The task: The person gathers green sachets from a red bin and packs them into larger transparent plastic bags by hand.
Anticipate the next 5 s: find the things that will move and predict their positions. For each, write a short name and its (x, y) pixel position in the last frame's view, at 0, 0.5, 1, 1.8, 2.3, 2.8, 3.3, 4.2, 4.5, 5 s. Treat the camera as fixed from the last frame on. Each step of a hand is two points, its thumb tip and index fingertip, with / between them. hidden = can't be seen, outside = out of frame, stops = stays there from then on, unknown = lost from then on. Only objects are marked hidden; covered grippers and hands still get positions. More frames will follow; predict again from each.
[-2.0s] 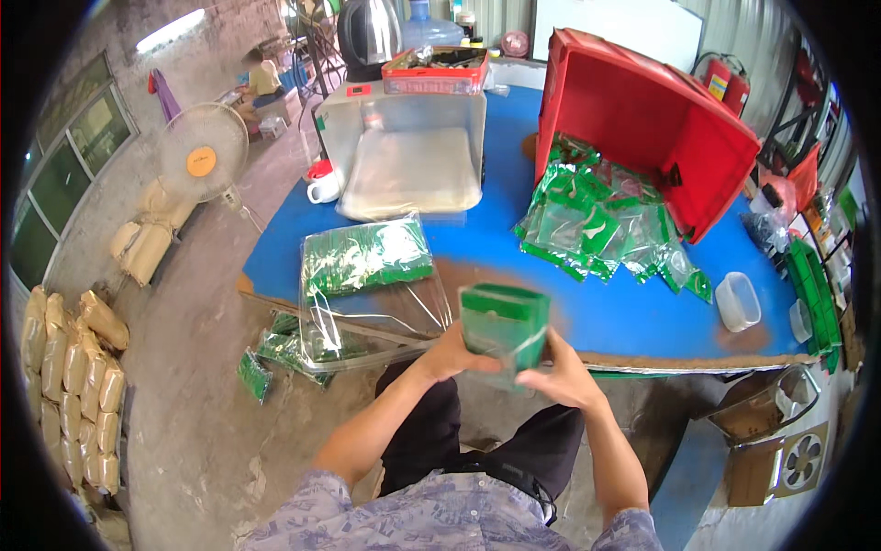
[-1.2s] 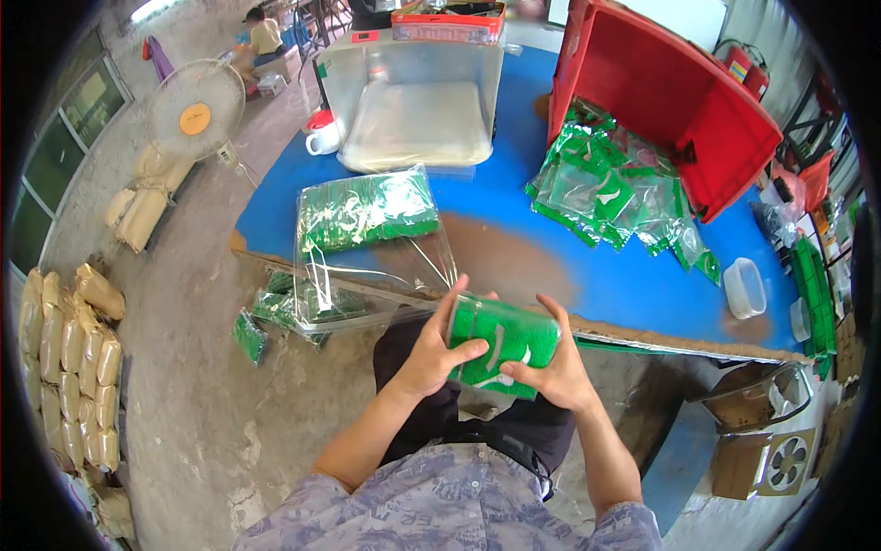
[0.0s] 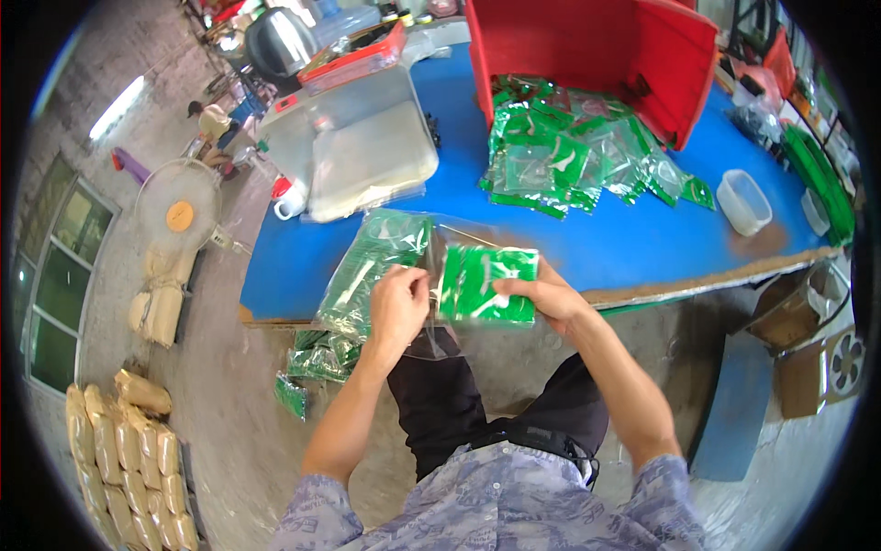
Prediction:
stack of green sachets: (487, 285) (430, 258) (403, 258) (410, 261) hidden hidden hidden hidden hidden hidden
large clear plastic bag with green sachets: (385, 275) (395, 277) (408, 282) (416, 285) (429, 293) (426, 291) (424, 290) (422, 276) (427, 267) (428, 285)
left hand: (425, 280)/(423, 277) (430, 262)/(426, 258) (332, 249)/(345, 245) (356, 258)/(366, 242) (393, 298)/(380, 245) (386, 297)/(382, 240) (392, 304)/(389, 238) (443, 286)/(426, 232) (417, 260)/(395, 209) (409, 235)/(381, 233)
right hand: (495, 283)/(494, 262) (423, 254)/(425, 245) (406, 249)/(438, 242) (425, 283)/(457, 250) (469, 298)/(475, 283) (466, 290)/(475, 255) (453, 293)/(457, 257) (582, 240)/(580, 221) (532, 304)/(530, 300) (502, 286)/(497, 284)

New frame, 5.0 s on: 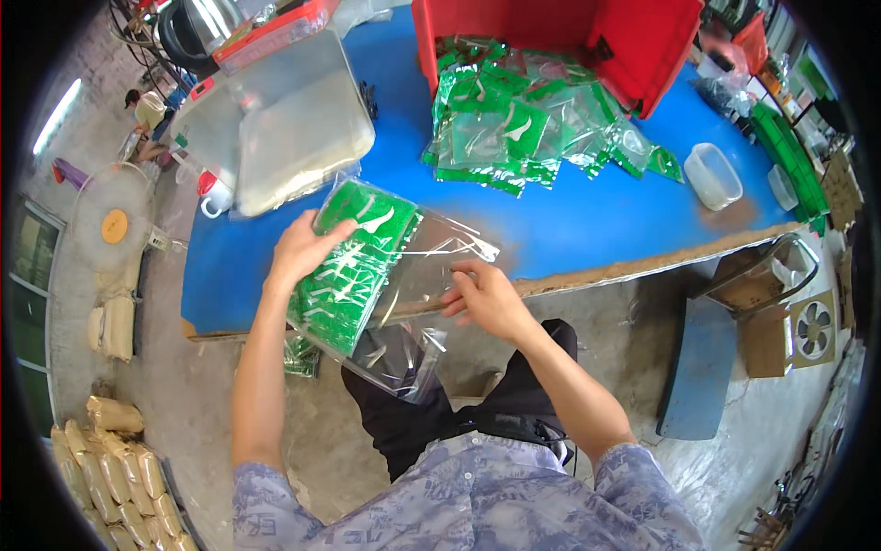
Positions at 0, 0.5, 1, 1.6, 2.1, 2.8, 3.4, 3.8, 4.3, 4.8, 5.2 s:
large clear plastic bag with green sachets: (374, 280) (368, 272) (370, 270) (372, 271) (381, 283) (362, 258) (286, 267) stops
pile of loose green and clear sachets: (530, 121) (530, 121) (530, 121) (530, 121) (530, 121) (535, 113) (524, 139) (523, 158) (500, 165) stops
left hand: (350, 223)/(320, 221) (348, 217)/(330, 233) (352, 216)/(328, 229) (360, 219)/(329, 224) (394, 248)/(370, 201) (366, 271)/(333, 222) (284, 272)/(259, 232) (397, 326)/(405, 341) (428, 337)/(430, 325) (443, 343)/(442, 326) (434, 358)/(429, 338)
right hand: (457, 275)/(451, 270) (415, 266)/(402, 250) (385, 238)/(387, 261) (393, 246)/(396, 264) (398, 309)/(394, 289) (509, 139)/(530, 87) (482, 153)/(511, 109) (464, 226)/(475, 184) (480, 282)/(493, 227) (483, 287)/(479, 279) (467, 262)/(467, 231)

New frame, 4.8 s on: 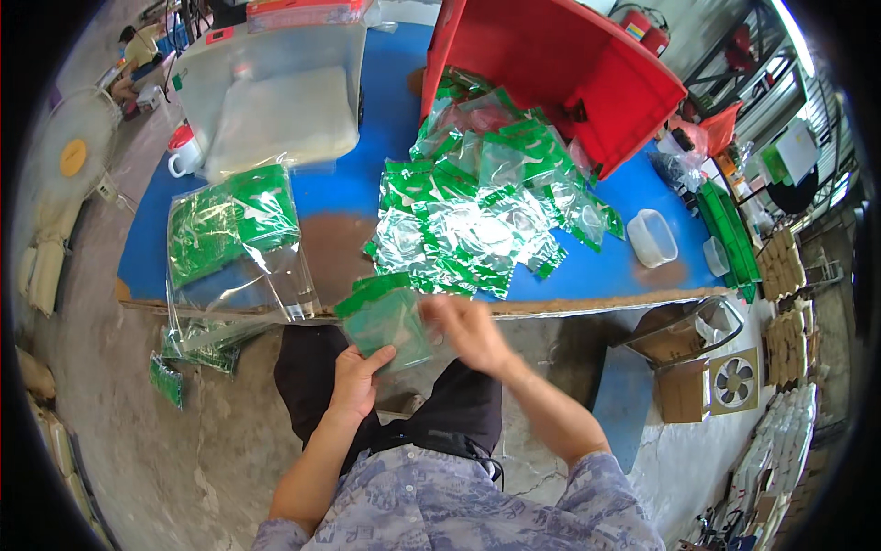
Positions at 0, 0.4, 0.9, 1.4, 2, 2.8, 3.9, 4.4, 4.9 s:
stack of green sachets: (384, 322) (370, 337) (353, 315) (335, 316) (371, 392) (357, 335) (355, 321) (341, 310) (344, 315)
left hand: (389, 352)/(388, 336) (380, 365)/(375, 345) (367, 340)/(366, 327) (350, 338)/(347, 323) (352, 387)/(345, 367) (373, 368)/(365, 342) (368, 349)/(364, 327) (356, 348)/(349, 325) (360, 347)/(354, 322)
right hand: (438, 302)/(433, 296) (424, 278)/(427, 249) (410, 318)/(394, 292) (396, 330)/(386, 293) (401, 338)/(389, 327) (422, 283)/(426, 263) (397, 301)/(372, 289) (382, 244)/(374, 227) (384, 273)/(377, 263)

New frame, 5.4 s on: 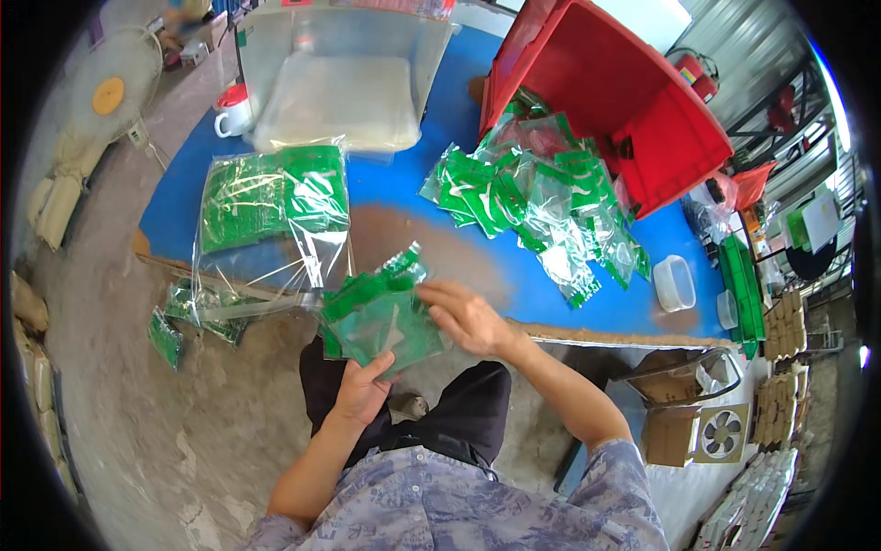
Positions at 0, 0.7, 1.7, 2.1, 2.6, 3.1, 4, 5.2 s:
stack of green sachets: (383, 317) (389, 326) (396, 319) (384, 323) (413, 338) (414, 339) (447, 244) (387, 258)
left hand: (388, 357)/(385, 329) (393, 363)/(388, 330) (383, 363)/(388, 334) (382, 361)/(377, 330) (404, 368)/(408, 344) (415, 369)/(412, 340) (460, 287)/(441, 220) (397, 296)/(384, 257)
right hand: (435, 307)/(424, 289) (477, 222)/(480, 215) (465, 275)/(457, 272) (431, 300)/(427, 295) (501, 302)/(513, 295) (477, 318)/(481, 287) (442, 292)/(477, 240) (468, 240)/(501, 216)

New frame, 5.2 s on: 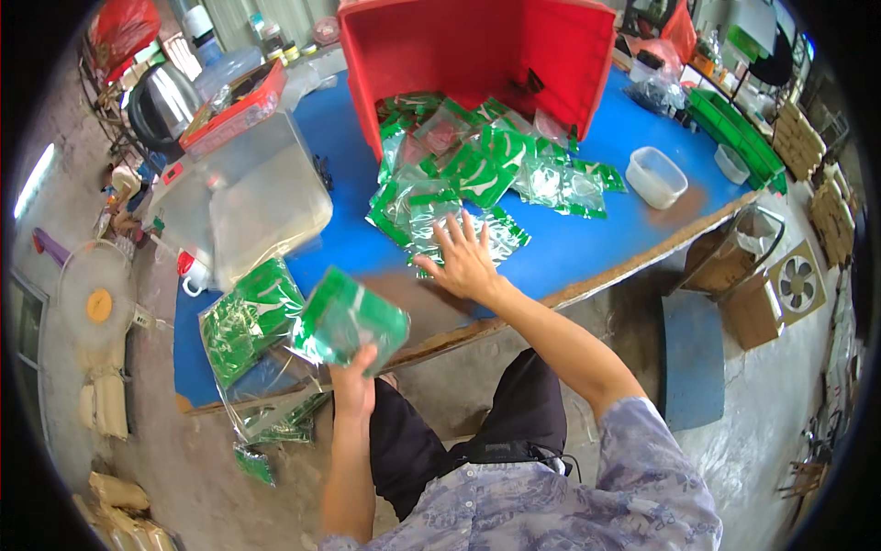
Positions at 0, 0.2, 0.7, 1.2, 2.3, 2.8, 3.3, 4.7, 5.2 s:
stack of green sachets: (350, 322) (374, 366) (387, 369) (378, 381) (382, 379) (395, 386) (398, 368) (377, 381) (387, 377)
left hand: (372, 350)/(350, 321) (381, 388)/(378, 364) (396, 401)/(385, 374) (390, 419)/(386, 392) (395, 416)/(388, 386) (403, 422)/(396, 390) (405, 412)/(404, 385) (386, 423)/(385, 389) (392, 414)/(389, 386)
right hand: (417, 264)/(438, 224) (420, 334)/(416, 302) (434, 358)/(427, 332) (428, 339)/(426, 296) (438, 323)/(437, 307) (433, 286)/(431, 255) (431, 321)/(420, 301) (405, 320)/(399, 300) (457, 295)/(463, 243)

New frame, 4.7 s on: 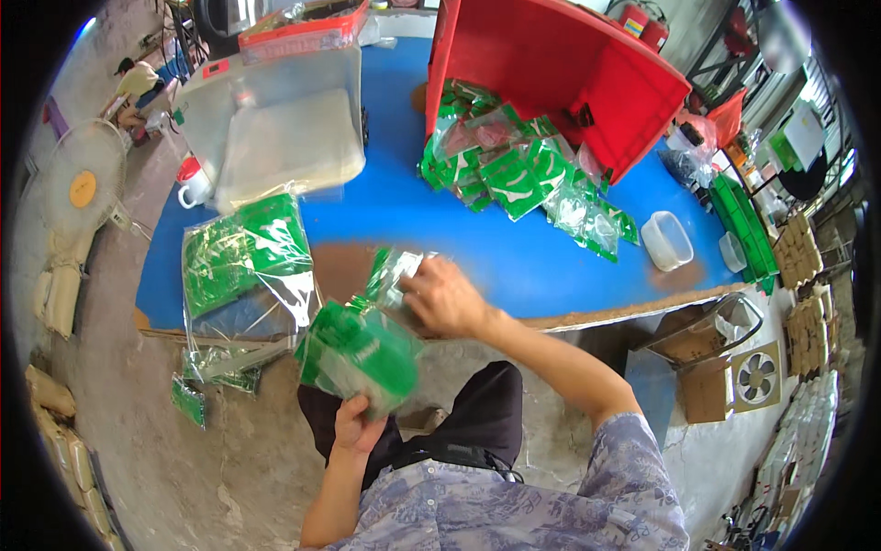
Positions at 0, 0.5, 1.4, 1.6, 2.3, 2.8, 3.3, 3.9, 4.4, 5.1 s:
large clear plastic bag with green sachets: (249, 273) (249, 273) (249, 273) (249, 273) (249, 273) (249, 273) (249, 273) (249, 273) (249, 274) (285, 285)
stack of green sachets: (361, 354) (369, 353) (391, 261) (391, 273) (400, 261) (399, 308) (404, 343) (441, 276) (467, 262) (444, 260)
left hand: (361, 400)/(365, 365) (366, 392)/(368, 362) (395, 308)/(366, 250) (398, 315)/(352, 235) (411, 308)/(366, 233) (406, 356)/(400, 300) (344, 373)/(359, 288) (298, 335)/(282, 292) (248, 324)/(249, 307) (339, 294)/(334, 284)
right hand: (408, 301)/(407, 279) (463, 292)/(483, 244) (407, 316)/(427, 240) (402, 313)/(427, 238) (406, 308)/(418, 247) (436, 342)/(440, 310) (439, 353)/(430, 323) (435, 316)/(497, 245) (458, 293)/(523, 246) (453, 276)/(482, 241)

